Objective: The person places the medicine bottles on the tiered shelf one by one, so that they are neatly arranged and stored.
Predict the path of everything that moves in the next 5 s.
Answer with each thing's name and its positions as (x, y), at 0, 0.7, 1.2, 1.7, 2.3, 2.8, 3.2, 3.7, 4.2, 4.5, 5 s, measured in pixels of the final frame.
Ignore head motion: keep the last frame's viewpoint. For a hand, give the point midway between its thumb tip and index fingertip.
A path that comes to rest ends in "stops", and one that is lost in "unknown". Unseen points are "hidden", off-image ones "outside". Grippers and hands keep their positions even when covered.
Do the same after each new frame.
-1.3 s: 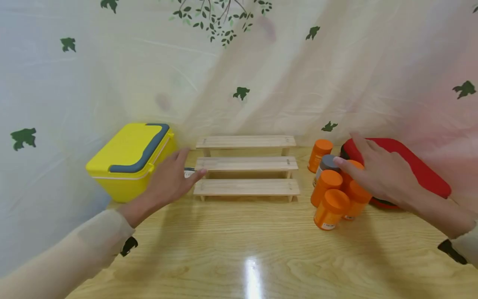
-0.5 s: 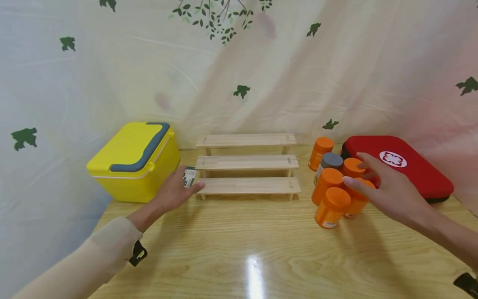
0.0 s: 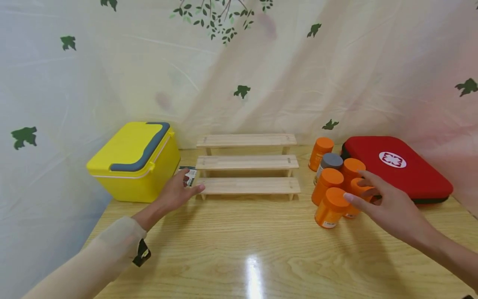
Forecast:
orange medicine bottle: (332, 208) (332, 208) (332, 208) (332, 207) (332, 208) (320, 207) (309, 192) (290, 169) (276, 148) (266, 138) (248, 127)
right hand: (352, 184) (343, 197) (335, 198) (335, 198) (336, 199) (325, 198) (312, 183) (293, 158) (276, 139) (268, 126) (247, 116)

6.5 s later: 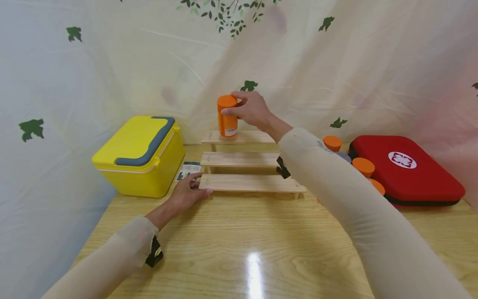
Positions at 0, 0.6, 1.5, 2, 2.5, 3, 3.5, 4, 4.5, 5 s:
right hand: (224, 105) (226, 111) (226, 112) (242, 104) (271, 122) (318, 138) (361, 149) (377, 171) (382, 184) (378, 194)

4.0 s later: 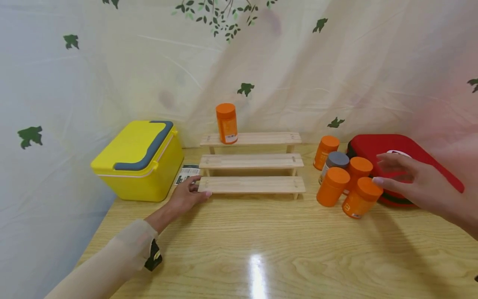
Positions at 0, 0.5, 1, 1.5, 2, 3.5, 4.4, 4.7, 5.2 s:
orange medicine bottle: (362, 198) (362, 198) (362, 198) (363, 201) (363, 201) (377, 161) (329, 132) (311, 125) (285, 121)
right hand: (374, 170) (380, 183) (376, 193) (370, 192) (369, 191) (384, 155) (336, 121) (317, 114) (288, 110)

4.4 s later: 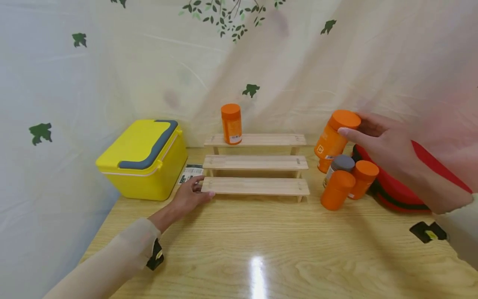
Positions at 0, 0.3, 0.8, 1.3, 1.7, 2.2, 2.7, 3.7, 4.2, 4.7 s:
orange medicine bottle: (337, 136) (318, 128) (291, 124) (272, 120) (264, 121) stops
right hand: (343, 125) (323, 117) (294, 112) (273, 107) (263, 109) (261, 112) (261, 114) (275, 114) (309, 127) (337, 144)

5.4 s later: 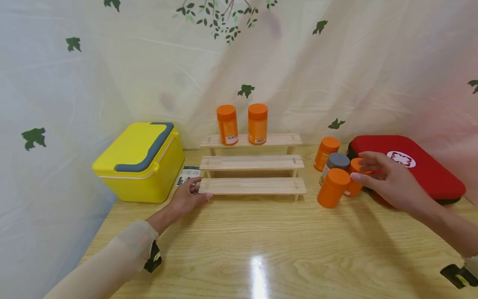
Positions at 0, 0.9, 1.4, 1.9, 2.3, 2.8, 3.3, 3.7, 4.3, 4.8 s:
plain orange medicine bottle: (334, 188) (334, 188) (334, 188) (334, 188) (334, 188) (336, 190) (338, 178) (333, 166) (316, 135) (304, 125)
right hand: (357, 166) (346, 181) (340, 180) (339, 179) (339, 179) (340, 181) (342, 169) (341, 154) (322, 120) (310, 108)

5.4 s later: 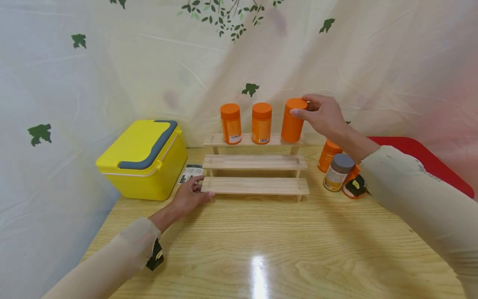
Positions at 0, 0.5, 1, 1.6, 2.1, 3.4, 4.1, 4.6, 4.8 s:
right hand: (295, 105) (293, 106) (294, 108) (294, 108) (305, 105) (364, 141) (373, 161) (373, 165) (370, 166)

